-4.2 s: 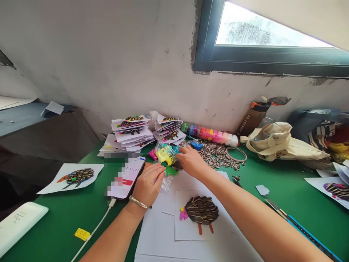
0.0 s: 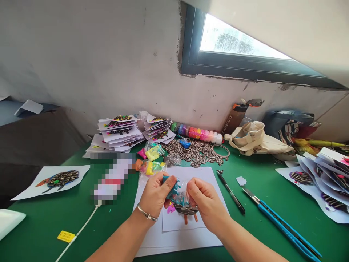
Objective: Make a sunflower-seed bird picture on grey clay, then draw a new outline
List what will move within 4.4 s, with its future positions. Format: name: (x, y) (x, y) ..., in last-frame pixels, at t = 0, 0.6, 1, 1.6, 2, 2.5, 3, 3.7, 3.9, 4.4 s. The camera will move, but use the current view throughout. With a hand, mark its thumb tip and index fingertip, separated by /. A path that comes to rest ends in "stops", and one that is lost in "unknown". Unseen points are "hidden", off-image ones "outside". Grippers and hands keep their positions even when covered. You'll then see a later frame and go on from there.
teal clay in clear bag: (176, 191) (176, 191) (175, 192) (177, 194) (179, 196) (178, 197) (178, 197) (178, 199) (177, 199) (176, 196)
left hand: (177, 176)/(172, 186) (178, 180)/(174, 183) (178, 180)/(173, 185) (180, 183)/(177, 183) (181, 183)/(177, 188) (180, 182)/(176, 191) (177, 179)/(176, 190) (180, 182)/(176, 190) (179, 181)/(176, 189) (176, 179)/(176, 191)
right hand: (189, 182)/(192, 201) (190, 182)/(195, 198) (187, 183)/(192, 200) (189, 184)/(194, 199) (188, 187)/(193, 201) (187, 189)/(192, 203) (189, 184)/(195, 199) (185, 190)/(188, 205) (182, 194)/(186, 201) (184, 189)/(186, 196)

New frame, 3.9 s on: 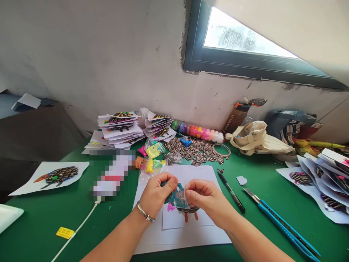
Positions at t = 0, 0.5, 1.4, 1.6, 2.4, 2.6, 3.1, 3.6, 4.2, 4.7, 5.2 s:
teal clay in clear bag: (178, 196) (177, 194) (180, 208) (181, 203) (182, 203) (182, 203) (179, 201) (164, 173) (166, 170) (167, 166) (165, 175)
left hand: (180, 178)/(177, 187) (178, 177)/(176, 189) (182, 183)/(180, 204) (181, 180)/(178, 201) (182, 183)/(174, 199) (182, 183)/(172, 199) (179, 180)/(174, 195) (165, 166)/(164, 169) (167, 172)/(166, 165) (166, 171)/(166, 163) (170, 173)/(168, 163)
right hand: (184, 192)/(187, 199) (186, 187)/(187, 194) (182, 204)/(178, 195) (188, 196)/(179, 192) (188, 194)/(181, 195) (189, 193)/(186, 194) (192, 193)/(182, 186) (196, 174)/(194, 176) (197, 179)/(195, 180) (200, 186)/(198, 188) (201, 183)/(196, 184)

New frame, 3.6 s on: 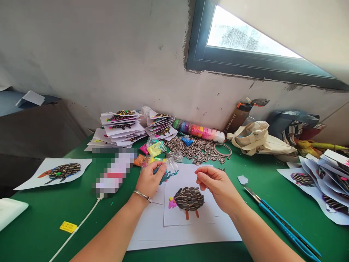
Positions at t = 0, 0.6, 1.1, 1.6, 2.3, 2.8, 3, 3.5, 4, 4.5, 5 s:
teal clay in clear bag: (166, 171) (168, 168) (169, 165) (167, 173) (170, 178) stops
left hand: (167, 164)/(166, 167) (169, 169)/(168, 163) (168, 169)/(168, 161) (171, 171)/(170, 161) (200, 194)/(198, 199) (201, 196)/(198, 203) (201, 195)/(197, 204) (200, 195)/(197, 203) (199, 196)/(196, 204) (200, 198)/(194, 200) (200, 201)/(192, 199)
right hand: (198, 173)/(196, 174) (199, 177)/(197, 178) (202, 184)/(199, 186) (203, 181)/(197, 182) (198, 199)/(190, 193) (198, 198)/(191, 195) (198, 200)/(192, 196) (199, 200)/(192, 197) (198, 202)/(192, 199) (197, 200)/(192, 201) (197, 200)/(192, 203)

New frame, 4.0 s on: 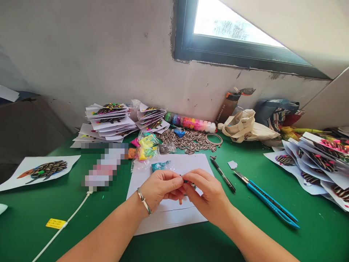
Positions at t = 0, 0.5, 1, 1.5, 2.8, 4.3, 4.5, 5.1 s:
tiny piece of teal clay: (182, 177) (181, 176) (182, 178) (181, 176) (196, 172) (194, 170) (193, 171) (191, 175)
left hand: (188, 179)/(185, 188) (188, 180)/(184, 185) (189, 184)/(182, 184) (189, 181)/(185, 188) (185, 176)/(177, 182) (179, 168)/(172, 175) (179, 167)/(173, 175) (177, 167)/(173, 171)
right hand: (187, 186)/(181, 183) (187, 184)/(181, 186) (186, 184)/(181, 187) (189, 184)/(184, 191) (197, 173)/(198, 180) (198, 172)/(193, 173) (196, 173)/(194, 179) (195, 174)/(193, 178)

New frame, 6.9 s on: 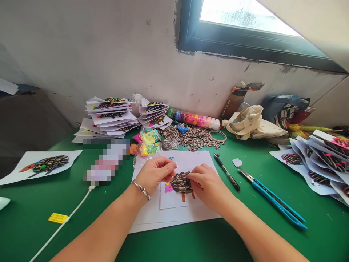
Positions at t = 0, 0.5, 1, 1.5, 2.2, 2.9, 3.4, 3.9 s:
left hand: (181, 164)/(176, 168) (181, 164)/(176, 168) (181, 164)/(176, 168) (182, 163)/(177, 171) (193, 167)/(192, 191) (180, 159)/(178, 168) (181, 164)/(179, 171) (179, 165)/(178, 173)
right hand: (194, 181)/(192, 190) (196, 181)/(189, 187) (194, 181)/(185, 183) (196, 177)/(186, 178) (189, 180)/(185, 181) (191, 183)/(187, 188) (189, 187)/(185, 194) (191, 187)/(189, 195)

